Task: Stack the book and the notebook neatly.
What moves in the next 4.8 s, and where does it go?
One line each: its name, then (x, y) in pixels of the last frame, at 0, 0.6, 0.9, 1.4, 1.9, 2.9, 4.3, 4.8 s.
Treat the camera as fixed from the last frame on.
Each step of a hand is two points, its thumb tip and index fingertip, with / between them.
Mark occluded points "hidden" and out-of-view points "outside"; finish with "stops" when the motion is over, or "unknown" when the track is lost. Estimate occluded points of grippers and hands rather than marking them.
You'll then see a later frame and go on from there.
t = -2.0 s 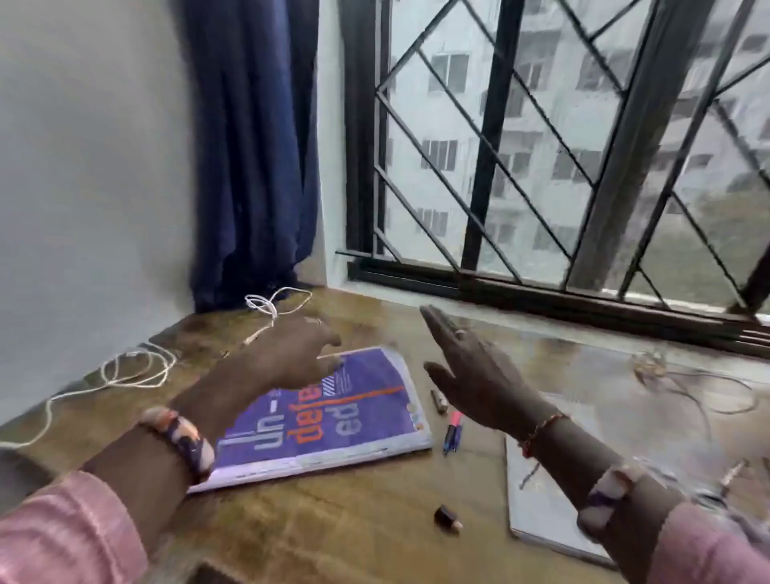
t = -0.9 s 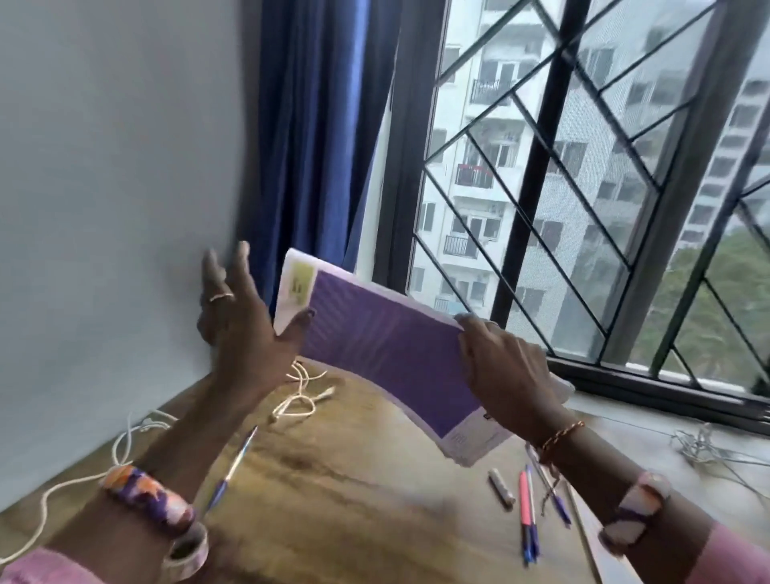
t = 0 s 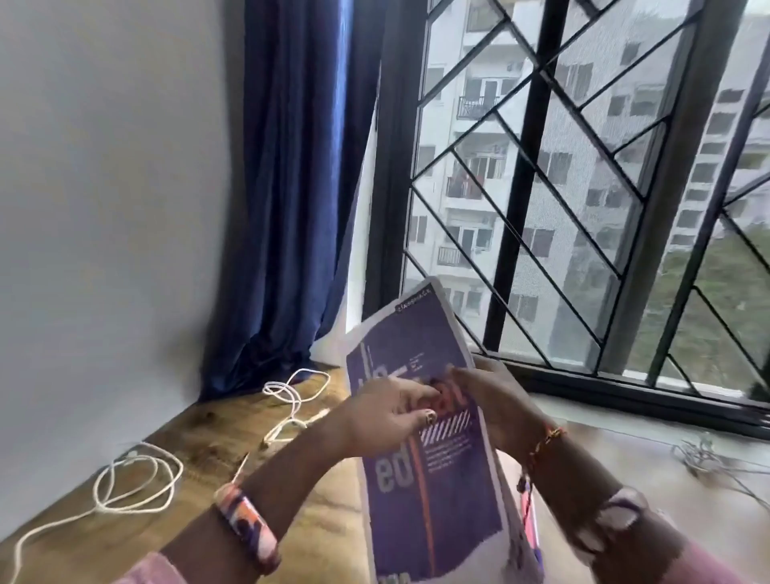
purple softcover book: (427, 446) (377, 540) (382, 540) (383, 517) stops
pink record book: hidden hidden hidden outside outside outside (401, 526) (407, 534)
left hand: (437, 414)/(447, 392) (313, 524)/(320, 521) (324, 533)/(300, 500) outside/(440, 568) outside outside (334, 517)/(331, 516) (328, 529)/(326, 526)
right hand: (441, 374)/(429, 369) (420, 528)/(439, 527) outside/(433, 528) outside/(447, 577) outside outside outside outside

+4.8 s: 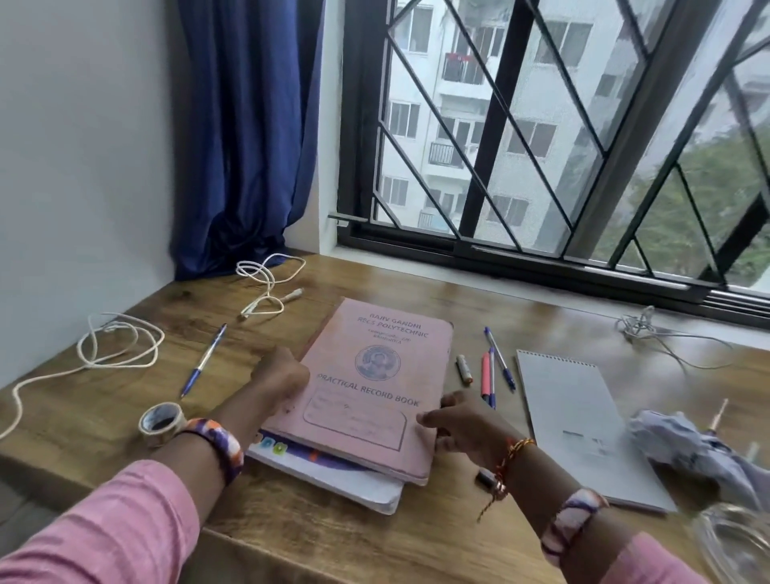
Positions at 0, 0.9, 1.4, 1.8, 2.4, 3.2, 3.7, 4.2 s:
pink record book: (371, 379) (386, 390) stops
grey spiral notepad: (584, 424) (584, 424) (581, 418) (563, 395) (504, 247) (437, 182) (365, 333) (353, 361)
left hand: (301, 376)/(300, 375) (527, 403)/(525, 407) (579, 428)/(579, 427) (552, 403)/(566, 383) (450, 305)/(467, 278) (387, 218)/(390, 204) (334, 337)/(324, 342) (318, 375)/(307, 362)
right hand: (416, 424)/(415, 417) (586, 440)/(594, 437) (624, 457)/(635, 450) (606, 403)/(596, 416) (552, 270)/(538, 253) (471, 183)/(469, 170) (404, 338)/(397, 329) (390, 366)/(388, 361)

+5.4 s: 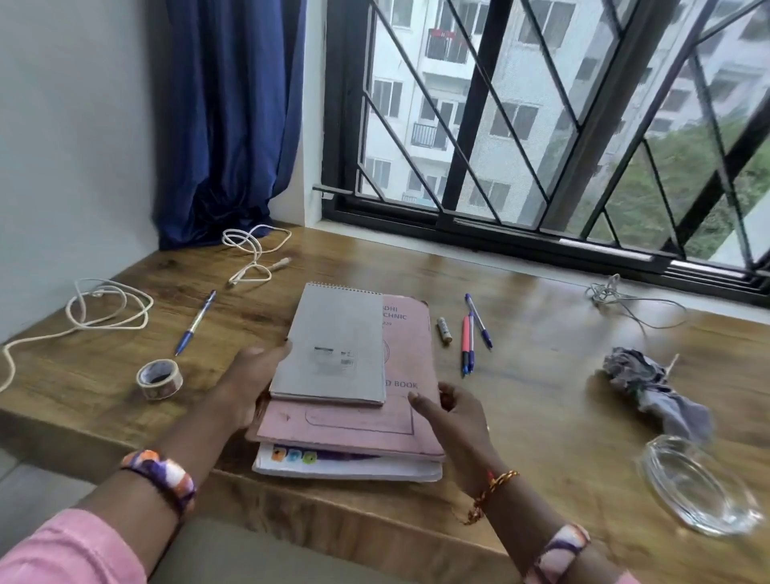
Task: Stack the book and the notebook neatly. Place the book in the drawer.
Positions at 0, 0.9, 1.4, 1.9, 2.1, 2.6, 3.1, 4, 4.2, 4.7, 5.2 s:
purple softcover book: (349, 464) outside outside outside outside outside outside outside stops
pink record book: (391, 385) outside outside outside outside outside outside outside stops
grey spiral notepad: (337, 341) (621, 378) outside outside outside outside outside stops
wooden desk drawer: (541, 548) (541, 548) (541, 548) (541, 548) (541, 548) (541, 548) (541, 548) (541, 548) (541, 548) outside outside
light blue pen: (758, 402) (758, 402) hidden hidden hidden (765, 457) hidden hidden hidden hidden hidden
left hand: (295, 340)/(305, 359) (675, 454)/(603, 388) outside outside outside outside/(740, 443) outside outside outside outside outside
right hand: (410, 394)/(416, 388) outside outside outside outside outside outside outside outside outside outside

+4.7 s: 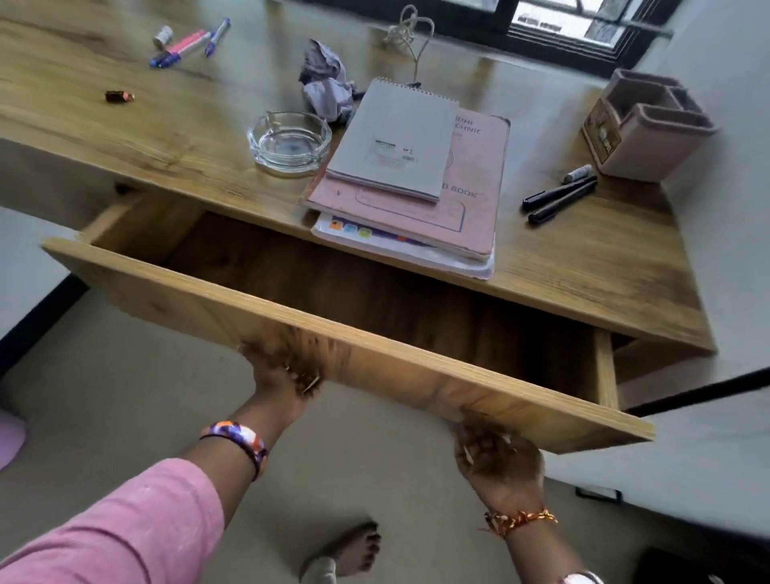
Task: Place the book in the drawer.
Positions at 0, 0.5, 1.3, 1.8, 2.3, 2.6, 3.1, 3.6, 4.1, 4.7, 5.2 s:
purple softcover book: (399, 248) (399, 248) (399, 248) (399, 248) (399, 248) (399, 248) (404, 248) (372, 330) (204, 520) outside outside
pink record book: (455, 187) (455, 187) (455, 187) (455, 187) (455, 187) (455, 187) (455, 187) (424, 232) (385, 377) (182, 461) (151, 473)
grey spiral notepad: (397, 137) (397, 137) (397, 137) (397, 137) (397, 137) (397, 137) (397, 137) (361, 185) (355, 279) (205, 364) (190, 384)
wooden desk drawer: (361, 337) (340, 363) (301, 469) (298, 448) (333, 421) stops
left hand: (253, 338)/(303, 339) (336, 446)/(345, 379) outside outside (318, 506)/(314, 517) (349, 232)/(349, 246) (350, 241)/(347, 238) (310, 325)/(310, 326) (258, 326)/(278, 308) (34, 452)/(29, 446) outside
right hand: (494, 424)/(481, 419) (402, 505)/(425, 421) outside outside outside (425, 389)/(405, 392) (456, 300)/(434, 306) (475, 308)/(440, 307) (380, 433)/(370, 412) (156, 459)/(199, 442) (150, 469)/(198, 485)

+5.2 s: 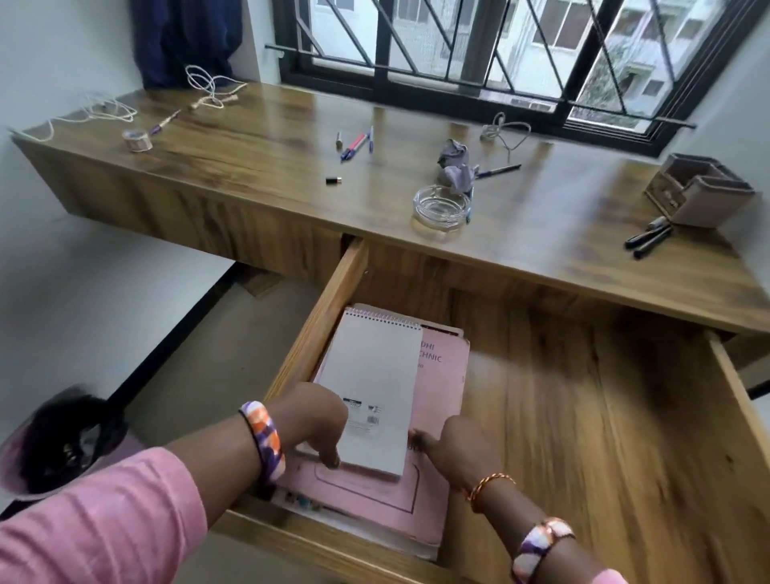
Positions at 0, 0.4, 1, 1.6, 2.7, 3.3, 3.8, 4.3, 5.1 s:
purple softcover book: (359, 529) (419, 333) (419, 333) (419, 333) (419, 333) hidden hidden hidden hidden
grey spiral notepad: (367, 388) (367, 397) (351, 424) (343, 393) (384, 292) (384, 292) (384, 292) hidden hidden
wooden desk drawer: (511, 446) (511, 446) (511, 446) (511, 446) (502, 399) (501, 335) (499, 316) (497, 297) (509, 292)
left hand: (343, 456)/(320, 432) (337, 462)/(354, 369) (322, 485)/(331, 428) (364, 470)/(391, 431) (452, 485)/(445, 461) (473, 354)/(495, 305) (493, 305)/(483, 259) (488, 273)/(496, 256) (486, 299)/(493, 267)
right hand: (409, 427)/(433, 444) (422, 449)/(439, 449) (414, 464)/(438, 447) (456, 558)/(466, 563) (526, 505)/(514, 480) (530, 364)/(517, 310) (524, 333)/(535, 264) (532, 291)/(531, 263) (528, 289)/(528, 265)

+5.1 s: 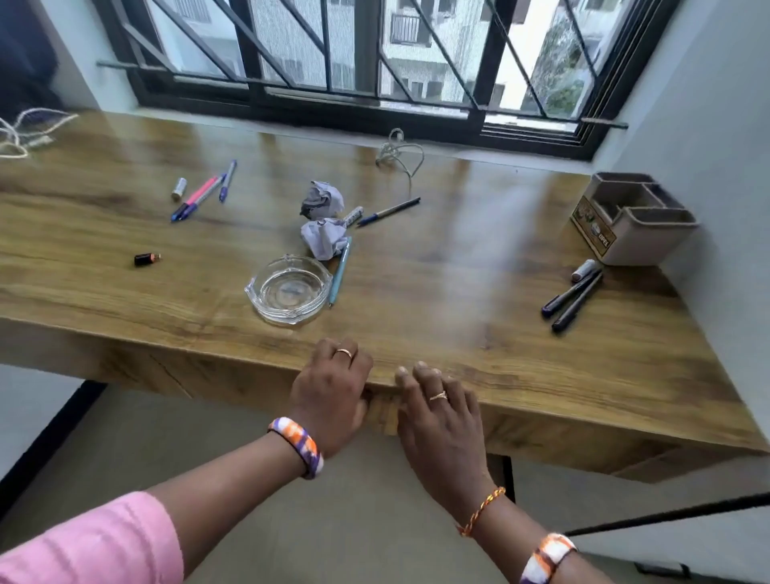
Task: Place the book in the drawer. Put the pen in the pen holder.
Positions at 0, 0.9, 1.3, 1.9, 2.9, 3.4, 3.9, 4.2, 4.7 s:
black pen: (568, 295) (568, 295) (571, 292) (647, 180) (641, 206) stops
black pen: (577, 302) (577, 302) (586, 314) (675, 184) (660, 204) stops
light blue pen: (339, 272) (339, 272) (339, 272) (339, 272) (339, 272) (339, 272) (339, 272) (395, 235) (497, 166)
blue and gold pen: (389, 212) (389, 212) (389, 212) (389, 212) (389, 212) (389, 212) (389, 212) (392, 220) (512, 110)
left hand: (354, 423)/(360, 377) (517, 303)/(507, 289) (558, 297)/(542, 291) (651, 152)/(628, 157) (628, 161)/(612, 206) (553, 195)/(544, 207) (363, 226)/(354, 218) (351, 248)/(347, 230) (493, 149)/(490, 152)
right hand: (409, 405)/(406, 369) (513, 272)/(513, 270) (579, 308)/(595, 318) (710, 170)/(714, 186) (717, 160)/(732, 155) (552, 156)/(557, 156) (390, 214)/(374, 208) (388, 212)/(377, 216) (514, 113)/(511, 104)

